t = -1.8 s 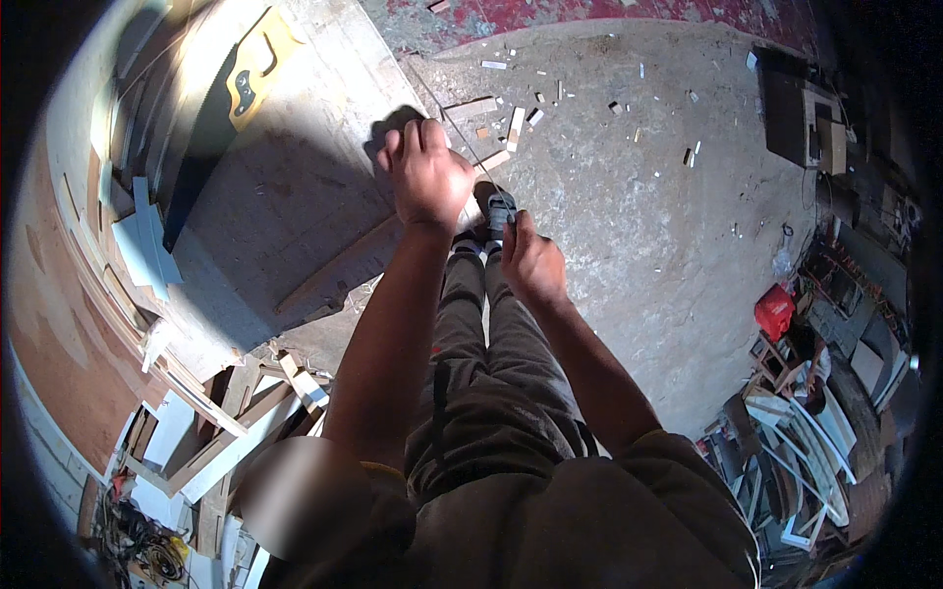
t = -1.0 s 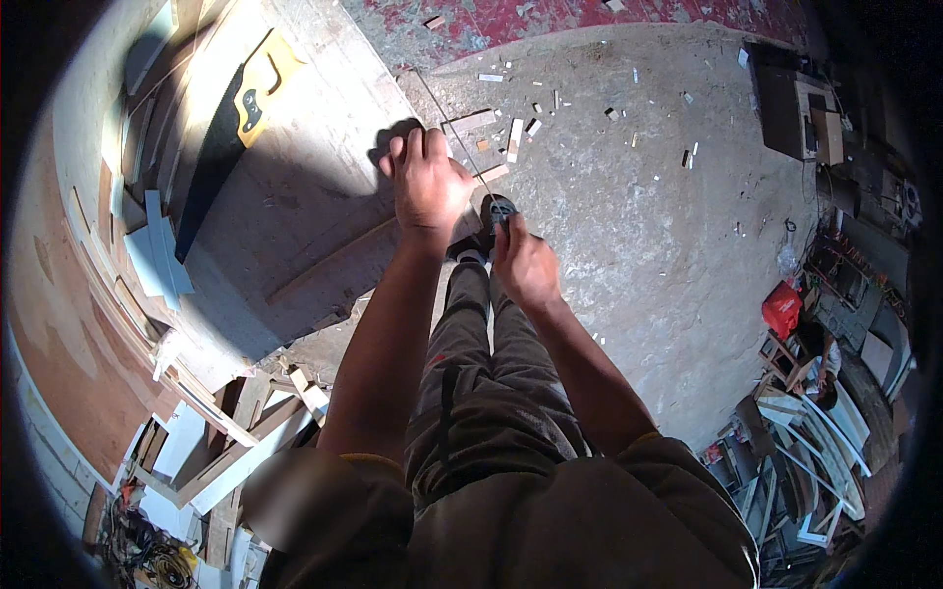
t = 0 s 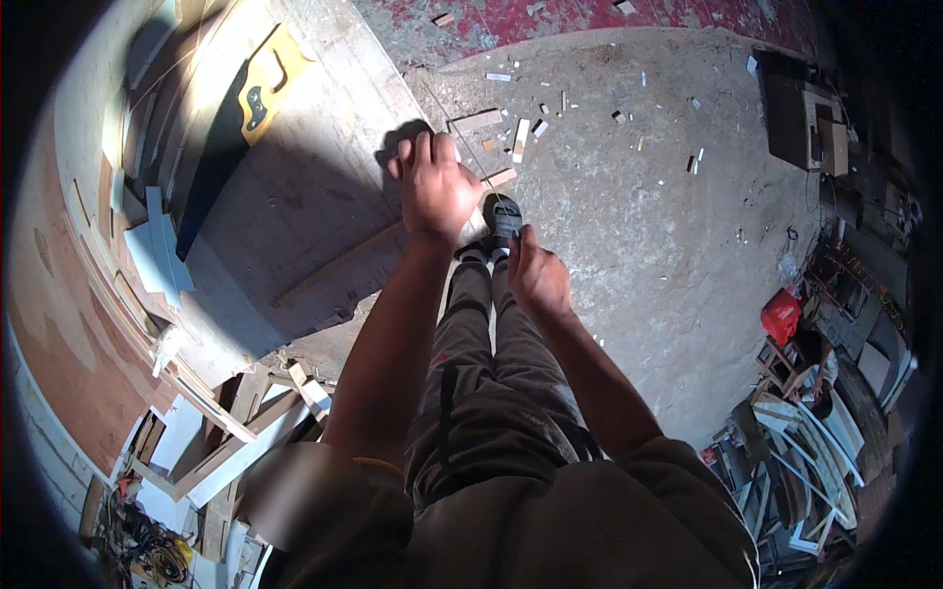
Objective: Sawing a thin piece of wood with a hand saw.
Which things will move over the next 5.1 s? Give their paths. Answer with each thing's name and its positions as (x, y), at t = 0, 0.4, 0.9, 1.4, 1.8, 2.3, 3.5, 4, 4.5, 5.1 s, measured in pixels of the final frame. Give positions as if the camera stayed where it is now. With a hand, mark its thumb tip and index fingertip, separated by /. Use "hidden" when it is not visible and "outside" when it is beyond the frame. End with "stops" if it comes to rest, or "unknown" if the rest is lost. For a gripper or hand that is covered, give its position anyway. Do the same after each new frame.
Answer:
narrow hacksaw blade with wrapped handle: (473, 159) (491, 186) (487, 180) (487, 187) (472, 154) (495, 198) (464, 142) (487, 184) (470, 160) (503, 129)
left hand: (450, 166)/(449, 156) (452, 168)/(449, 156) (451, 170)/(449, 160) (452, 170)/(446, 158) (449, 168)/(446, 157) (450, 170)/(447, 159) (449, 169)/(445, 155) (447, 166)/(443, 154) (443, 158)/(439, 150) (459, 195)/(454, 189)
right hand: (510, 245)/(523, 238) (509, 254)/(521, 249) (510, 262)/(522, 253) (514, 257)/(526, 245) (506, 246)/(517, 240) (513, 262)/(525, 251) (496, 224)/(509, 213) (504, 242)/(516, 236) (515, 242)/(524, 233) (488, 186)/(511, 171)

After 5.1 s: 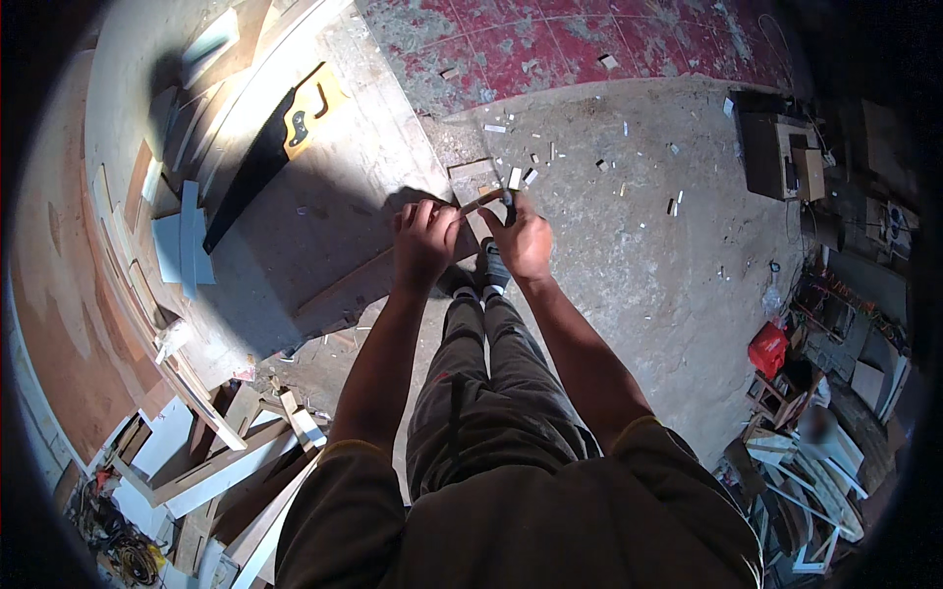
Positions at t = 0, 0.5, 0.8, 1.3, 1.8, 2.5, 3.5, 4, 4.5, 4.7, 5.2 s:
thin wooden strip: (395, 249) (389, 251) (440, 247) (389, 298) (351, 341) (297, 375) (267, 375) (279, 370) (262, 429) (250, 457) (347, 375)
narrow hacksaw blade with wrapped handle: (494, 166) (418, 172) (400, 168) (328, 192) (259, 254) (184, 291) (341, 232) (333, 233) stops
left hand: (456, 220)/(452, 215) (459, 222)/(453, 219) (453, 234)/(449, 232) (410, 294)/(390, 288) (358, 334)/(331, 334) (313, 373)/(285, 373) (286, 383)/(252, 357) (290, 391)/(263, 360) (228, 428)/(276, 415) (209, 461)/(268, 444) (241, 465)/(273, 429)
right hand: (480, 212)/(499, 202) (481, 212)/(487, 197) (475, 218)/(478, 200) (414, 269)/(434, 238) (362, 295)/(373, 262) (312, 334)/(303, 316) (416, 243)/(407, 221) (281, 305)/(310, 307) (276, 331)/(340, 364) (339, 298)/(362, 297) (386, 347)/(390, 323)

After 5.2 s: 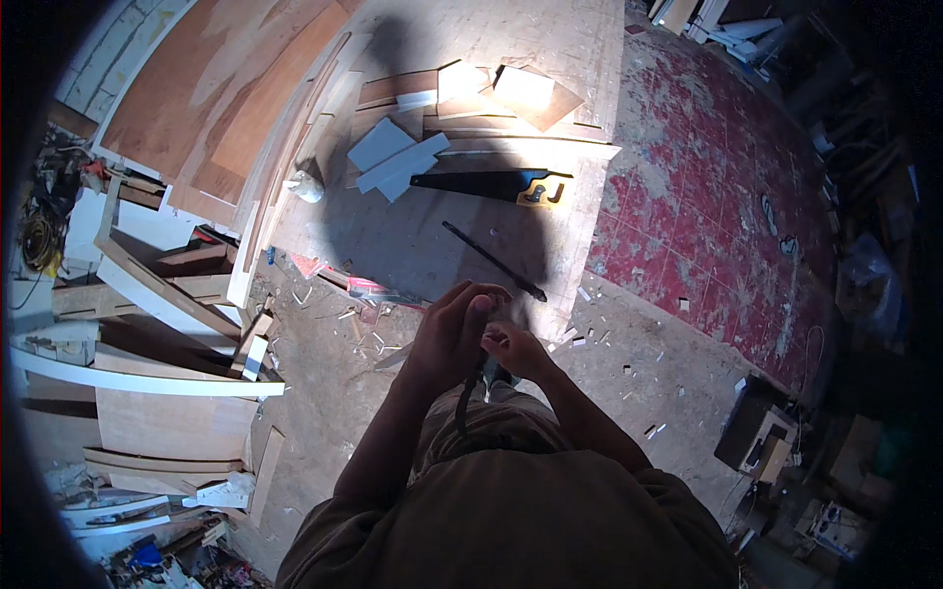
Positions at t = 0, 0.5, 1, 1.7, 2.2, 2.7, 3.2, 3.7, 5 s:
thin wooden strip: (491, 327) (434, 333) (426, 325) (481, 329) (402, 281) (420, 274) (380, 266) (385, 269) (422, 290)
narrow hacksaw blade with wrapped handle: (495, 262) (495, 262) (495, 262) (495, 262) (495, 262) (495, 262) (495, 262) (489, 259) (429, 253)
left hand: (481, 293)/(496, 301) (353, 281)/(382, 305) (347, 305)/(377, 292) (407, 318)/(428, 315) (380, 275)/(394, 283) (381, 288)/(390, 296) (380, 254)/(390, 260) (385, 266)/(388, 276) (416, 294)/(421, 307)
right hand: (484, 343)/(490, 334) (459, 367)/(457, 335) (475, 352)/(476, 338) (464, 335)/(459, 318) (438, 291)/(433, 277) (437, 290)/(438, 277) (422, 278)/(425, 262) (519, 294)/(526, 277) (565, 218)/(562, 200)

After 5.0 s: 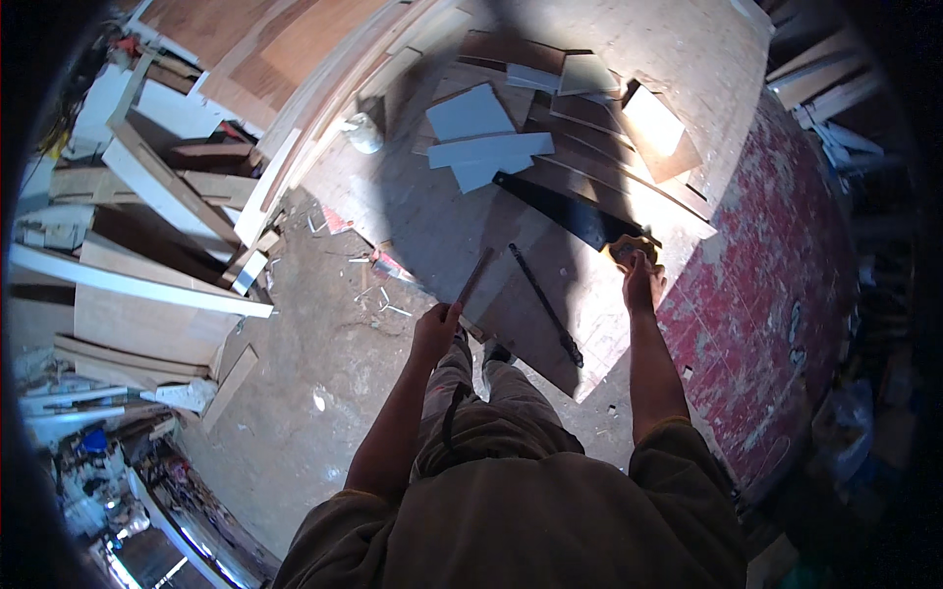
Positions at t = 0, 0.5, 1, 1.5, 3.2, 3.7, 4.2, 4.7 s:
thin wooden strip: (461, 299) (430, 310) (425, 319) (424, 330) (423, 333) (430, 331) (423, 330) hidden
hand saw with yellow handle: (582, 218) (576, 244) (501, 309) (412, 321) (378, 326) stops
left hand: (454, 304)/(453, 315) (424, 322)/(428, 334) (424, 322)/(424, 333) (434, 315)/(429, 333) (433, 313)/(433, 327) stops
right hand: (630, 272)/(636, 253) (621, 295)/(627, 279) (566, 369)/(580, 361) (500, 367)/(512, 348) (446, 371)/(441, 351) stops

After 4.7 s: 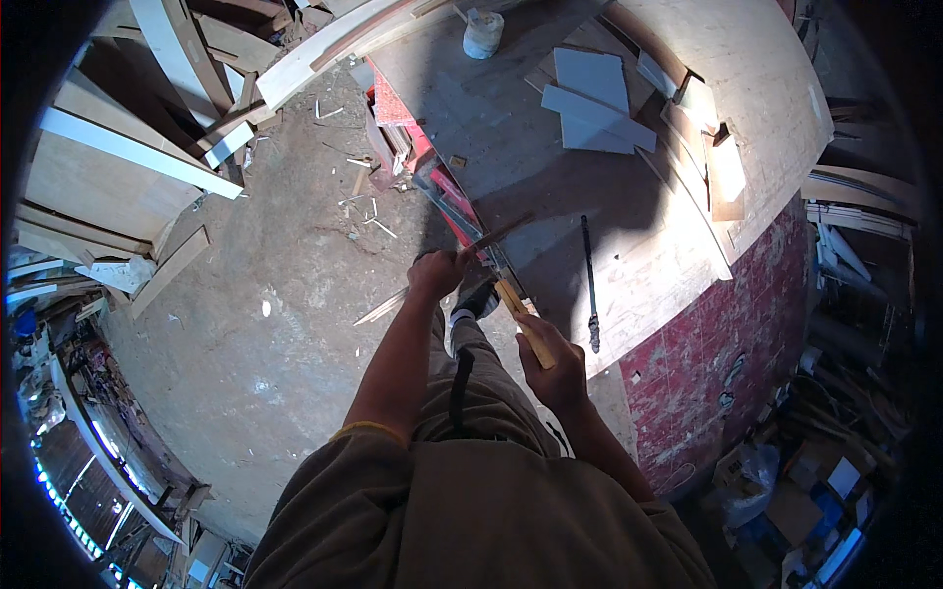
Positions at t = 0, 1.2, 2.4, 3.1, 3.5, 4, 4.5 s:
thin wooden strip: hidden (451, 270) (619, 306) (625, 306) (633, 308) (620, 302) (622, 302)
hand saw with yellow handle: (489, 265) (489, 267) (638, 450) (659, 429) (655, 419) (669, 395) (667, 409)
right hand: (519, 340)/(523, 317) (518, 349)/(522, 329) (609, 488)/(614, 482) (638, 469)/(641, 463) (633, 462)/(636, 455) (643, 437)/(653, 429) (642, 448)/(653, 440)

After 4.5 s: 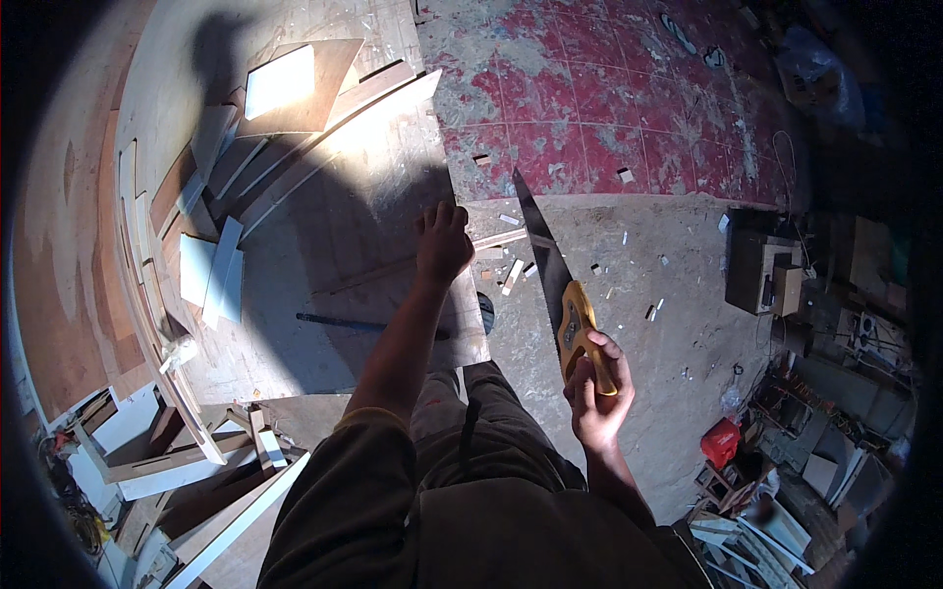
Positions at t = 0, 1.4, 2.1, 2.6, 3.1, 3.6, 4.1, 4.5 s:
hand saw with yellow handle: (558, 287) (488, 259) (477, 260) (485, 254) (480, 246) (494, 257) (493, 265) (499, 269)
right hand: (579, 367)/(588, 339) (502, 335)/(507, 306) (479, 330)/(480, 306) (496, 319)/(494, 306) (493, 307)/(493, 288) (508, 312)/(505, 300) (509, 317)/(508, 303) (522, 321)/(521, 305)

